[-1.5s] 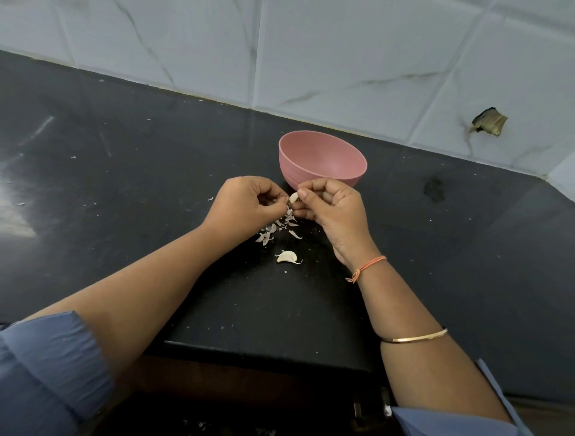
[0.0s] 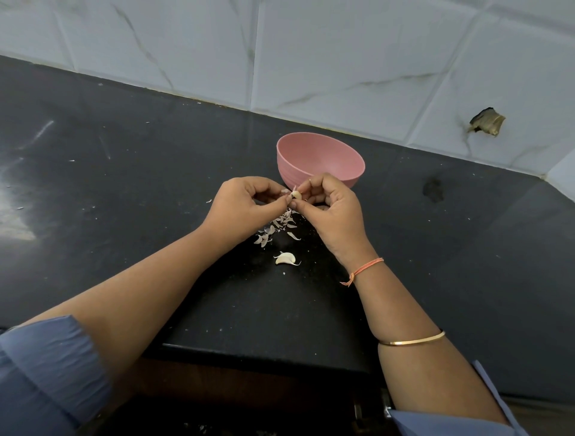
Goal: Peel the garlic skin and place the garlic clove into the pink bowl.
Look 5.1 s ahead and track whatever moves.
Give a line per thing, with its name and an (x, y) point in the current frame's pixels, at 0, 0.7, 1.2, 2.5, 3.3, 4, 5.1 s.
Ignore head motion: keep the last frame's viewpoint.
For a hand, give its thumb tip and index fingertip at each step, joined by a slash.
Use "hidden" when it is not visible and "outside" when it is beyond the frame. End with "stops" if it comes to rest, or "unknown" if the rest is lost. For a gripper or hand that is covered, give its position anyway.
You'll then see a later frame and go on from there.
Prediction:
left hand: (290, 197)/(295, 194) (285, 193)/(288, 194) (289, 190)/(290, 185) (291, 195)/(291, 188) (292, 196)/(294, 188) (286, 198)/(289, 199) (279, 179)/(270, 200)
right hand: (286, 201)/(297, 192) (289, 199)/(289, 193) (292, 196)/(290, 185) (298, 194)/(296, 184) (296, 194)/(294, 189) (290, 198)/(287, 192) (296, 195)/(294, 182)

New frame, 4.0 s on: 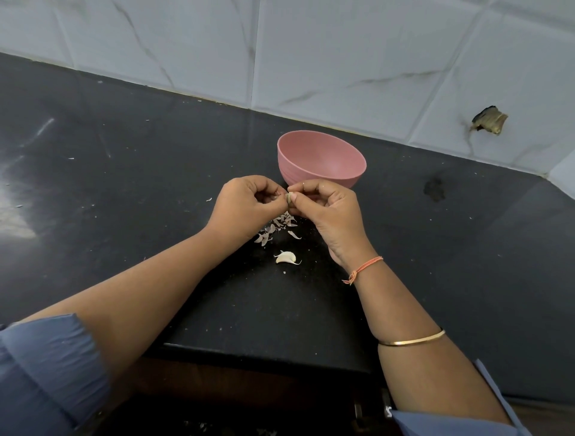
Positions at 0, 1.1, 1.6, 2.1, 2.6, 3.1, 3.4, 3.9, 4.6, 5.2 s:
small garlic clove: (291, 197) (296, 189) (295, 188) (292, 187) (292, 189) (298, 186) (295, 187) (293, 189) (293, 190) (297, 186)
left hand: (287, 197)/(289, 198) (280, 178)/(271, 198) (294, 188)/(295, 184) (291, 189)/(290, 183) (288, 186)/(291, 189) (278, 178)/(282, 182) (291, 189)/(293, 187) (287, 191)/(289, 189) (287, 189)/(288, 188) (273, 172)/(277, 175)
right hand: (291, 197)/(288, 191) (296, 194)/(295, 180) (291, 194)/(297, 175) (290, 199)/(294, 185) stops

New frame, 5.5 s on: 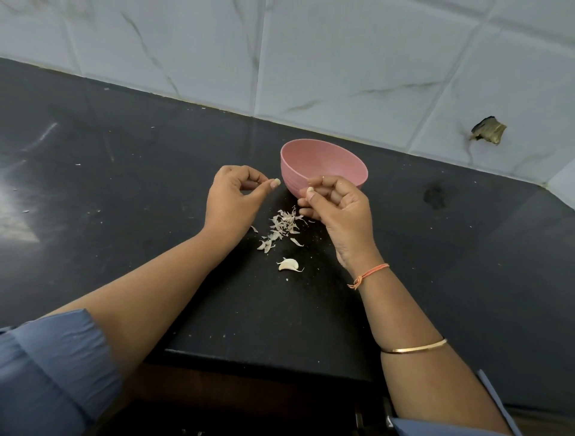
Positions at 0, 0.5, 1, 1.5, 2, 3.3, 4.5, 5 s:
curved garlic clove: (289, 265) (289, 265) (289, 265) (284, 259) (291, 244) (301, 201) hidden (300, 200)
left hand: (279, 179)/(270, 183) (274, 182)/(275, 183) (280, 197)/(281, 193) (275, 193)/(273, 181) (274, 189)/(275, 185) (293, 204)/(299, 200) (283, 189)/(285, 189) (287, 204)/(294, 197)
right hand: (308, 194)/(308, 184) (337, 172)/(334, 170) (289, 224)/(285, 221) (283, 266)/(283, 257) (288, 236)/(283, 229) (300, 202)/(305, 196) (315, 222)/(311, 226) (304, 203)/(302, 197)

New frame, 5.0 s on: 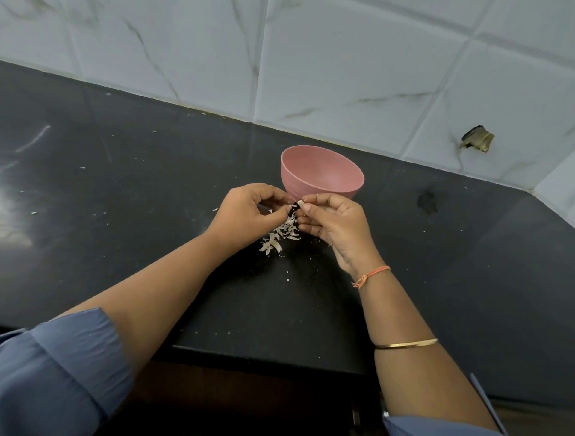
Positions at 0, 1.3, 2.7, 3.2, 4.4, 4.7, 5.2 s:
curved garlic clove: (300, 204) (297, 205) (296, 217) (298, 213) (295, 208) stops
left hand: (287, 208)/(295, 201) (280, 199)/(287, 197) (290, 215)/(294, 217) (277, 196)/(276, 204) (288, 210)/(295, 208) (286, 212)/(292, 213) (287, 215)/(291, 217)
right hand: (304, 207)/(302, 201) (299, 207)/(293, 205) (298, 207)/(296, 205) (299, 206)/(297, 205) (300, 208)/(306, 211) (299, 207)/(300, 208) (294, 213)/(293, 197)

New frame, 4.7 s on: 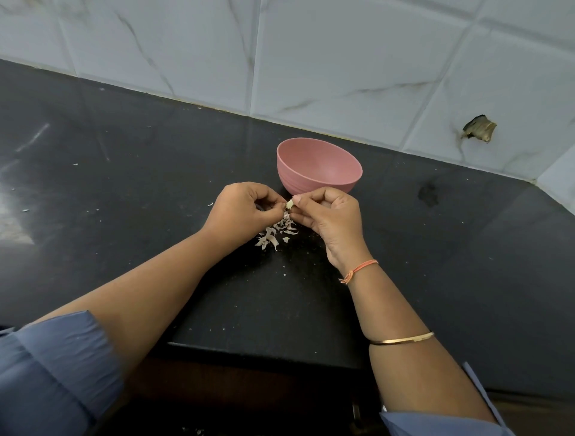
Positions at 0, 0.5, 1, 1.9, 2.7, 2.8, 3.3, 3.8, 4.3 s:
left hand: (282, 206)/(288, 206) (283, 209)/(287, 210) (263, 185)/(266, 189) (280, 202)/(287, 202) (281, 203)/(289, 206) (281, 204)/(289, 206) (282, 207)/(292, 207) (272, 187)/(274, 200) (286, 200)/(292, 195)
right hand: (295, 200)/(296, 201) (290, 207)/(289, 191) (292, 209)/(290, 203) (287, 209)/(287, 196) (294, 199)/(289, 197) (296, 197)/(290, 196) (292, 199)/(286, 197) (292, 206)/(287, 193) (294, 200)/(292, 192)

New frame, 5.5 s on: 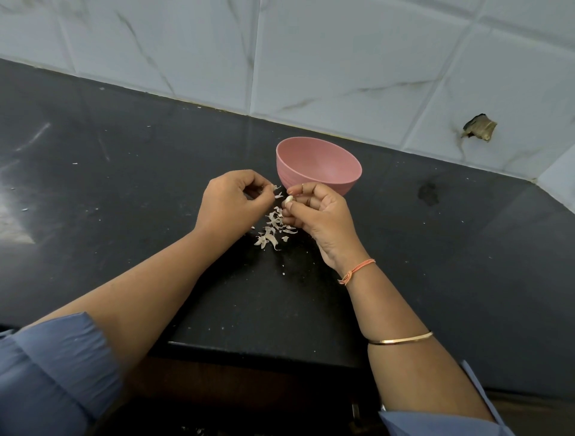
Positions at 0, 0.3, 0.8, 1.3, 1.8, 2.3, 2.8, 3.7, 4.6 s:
left hand: (270, 184)/(272, 192) (275, 192)/(280, 188) (285, 197)/(290, 194) (282, 194)/(288, 192) (281, 194)/(286, 193) (284, 195)/(288, 193) (280, 189)/(284, 191) (272, 185)/(274, 192) (288, 194)/(291, 188)

